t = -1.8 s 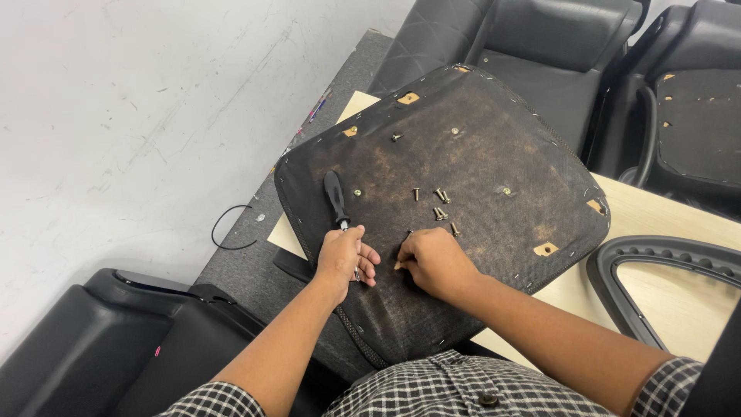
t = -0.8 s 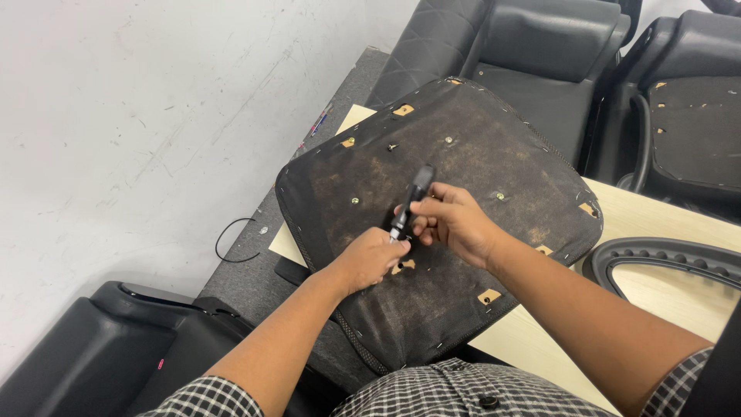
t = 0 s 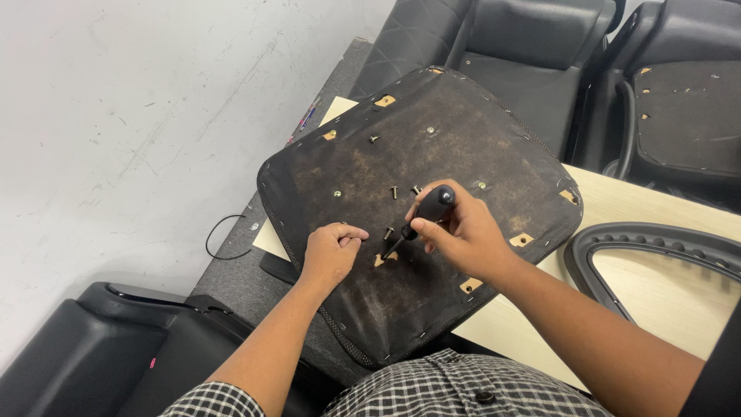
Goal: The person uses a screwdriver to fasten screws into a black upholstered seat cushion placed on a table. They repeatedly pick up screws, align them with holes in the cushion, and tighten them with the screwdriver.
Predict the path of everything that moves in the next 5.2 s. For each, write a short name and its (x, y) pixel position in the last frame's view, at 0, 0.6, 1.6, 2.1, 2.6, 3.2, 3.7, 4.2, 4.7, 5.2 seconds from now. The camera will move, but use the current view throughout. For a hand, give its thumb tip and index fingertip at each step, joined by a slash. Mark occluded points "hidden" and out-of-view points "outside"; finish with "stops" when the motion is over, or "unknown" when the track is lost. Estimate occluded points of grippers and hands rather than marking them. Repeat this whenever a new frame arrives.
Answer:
black-handled screwdriver: (415, 226) (412, 230) (403, 225) (418, 226) (423, 219) (420, 217) (401, 195) (387, 196) (382, 202) (353, 220)
brass screw: (344, 225) hidden (346, 225) (347, 225) hidden hidden hidden hidden hidden (395, 256)
left hand: (356, 240)/(364, 237) (354, 242)/(366, 238) (354, 244)/(366, 238) (354, 244)/(368, 238) (353, 245)/(366, 238) (364, 241)/(371, 238) (408, 213)/(398, 232) (397, 214)/(394, 225) (394, 214)/(392, 237) (365, 230)/(353, 248)
right hand: (416, 223)/(418, 201) (402, 241)/(409, 220) (390, 232)/(401, 209) (415, 218)/(431, 204) (418, 214)/(435, 195) (415, 208)/(431, 192) (413, 164)/(417, 160) (413, 196)/(396, 193) (397, 231)/(395, 230) (400, 258)/(399, 248)

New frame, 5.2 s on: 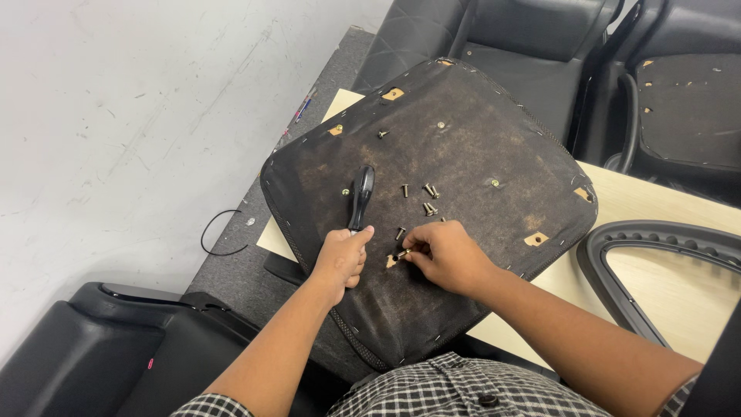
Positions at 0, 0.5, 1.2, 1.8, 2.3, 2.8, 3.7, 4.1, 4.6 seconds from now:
right hand: (408, 256)/(406, 246) (399, 262)/(397, 252) (395, 263)/(398, 257) (397, 260)/(398, 255) (392, 262)/(399, 257) (403, 258)/(397, 256) (395, 261)/(397, 246) stops

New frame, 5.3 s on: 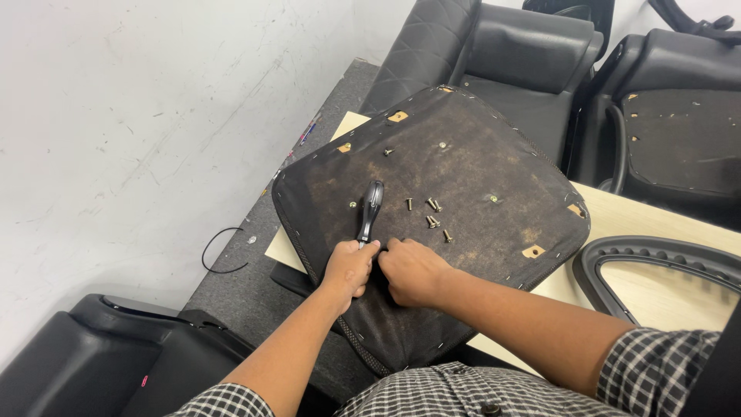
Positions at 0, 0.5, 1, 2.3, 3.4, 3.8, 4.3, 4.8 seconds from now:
black-handled screwdriver: (366, 229) (365, 229) (386, 218) (427, 237) (420, 245) (385, 234) (393, 227) (443, 225)
brass screw: hidden (400, 257) (405, 234) (360, 231) stops
left hand: (376, 243)/(368, 260) (377, 242)/(366, 258) (397, 225)/(403, 258) (373, 257)/(372, 252) (374, 254)/(373, 251) stops
right hand: (400, 281)/(398, 272) (410, 258)/(409, 255) (408, 237)/(406, 233) (421, 243)/(423, 221) (413, 255)/(414, 244) (381, 252)/(384, 229) (389, 244)/(398, 225) (441, 225)/(447, 217)

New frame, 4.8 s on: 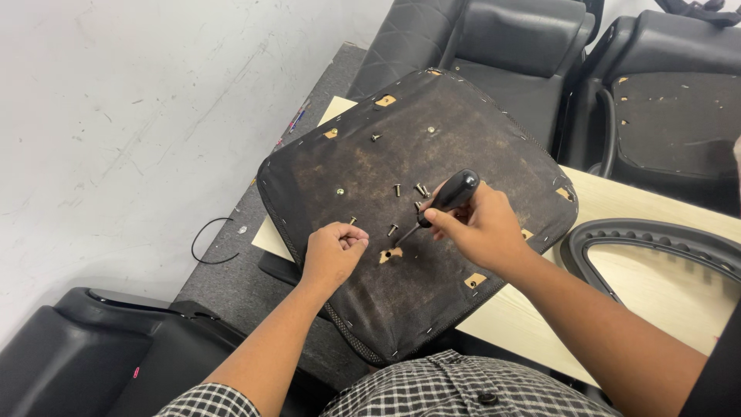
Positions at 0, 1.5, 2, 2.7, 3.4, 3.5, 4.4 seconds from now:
black-handled screwdriver: (432, 213) (439, 206) (414, 211) (392, 208) (415, 238) (427, 231) (393, 221)
right hand: (430, 214)/(436, 205) (446, 189)/(450, 182) (411, 214)/(415, 193) (380, 219)/(392, 206) (414, 252)/(416, 228) (429, 238)/(433, 215) (382, 237)/(390, 222)

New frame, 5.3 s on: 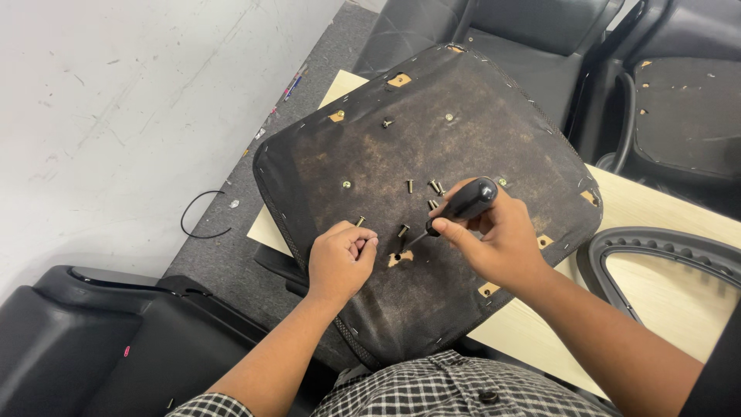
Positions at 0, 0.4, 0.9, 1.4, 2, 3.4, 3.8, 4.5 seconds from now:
black-handled screwdriver: (443, 220) (430, 225) (426, 225) (413, 230) (430, 230) (407, 231) (412, 222) hidden
left hand: (375, 241)/(375, 242) (392, 250)/(374, 240) (379, 236)/(373, 236) (374, 225)/(368, 242) (368, 220)/(370, 233) (367, 222)/(369, 236) (370, 222)/(370, 234) (377, 241)/(377, 239)
right hand: (439, 225)/(446, 205) (424, 231)/(432, 209) (413, 235)/(423, 215) (402, 244)/(412, 225) (423, 236)/(434, 216) (397, 246)/(407, 225) (405, 236)/(408, 192) (369, 243)/(394, 222)

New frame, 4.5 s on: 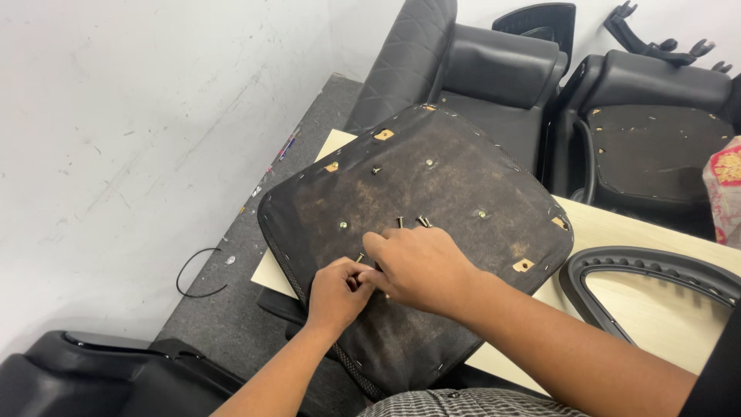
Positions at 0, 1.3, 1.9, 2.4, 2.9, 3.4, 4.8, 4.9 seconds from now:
black-handled screwdriver: hidden (396, 270) (458, 220) (472, 268) (475, 260) (476, 243) (460, 219) (464, 210)
brass screw: (359, 258) (362, 264) hidden hidden (377, 284) (371, 270) (346, 294) (347, 293)
left hand: (372, 279)/(371, 277) (371, 295)/(372, 279) (333, 270)/(342, 256) (364, 269)/(376, 268) (375, 270)/(365, 299) (367, 260)/(370, 255) (338, 280)/(350, 285) (333, 279)/(351, 284)
right hand: (364, 279)/(385, 258) (392, 265)/(402, 248) (486, 205)/(484, 209) (525, 265)/(509, 280) (525, 251)/(508, 269) (540, 230)/(516, 241) (511, 209)/(492, 216) (516, 203)/(495, 211)

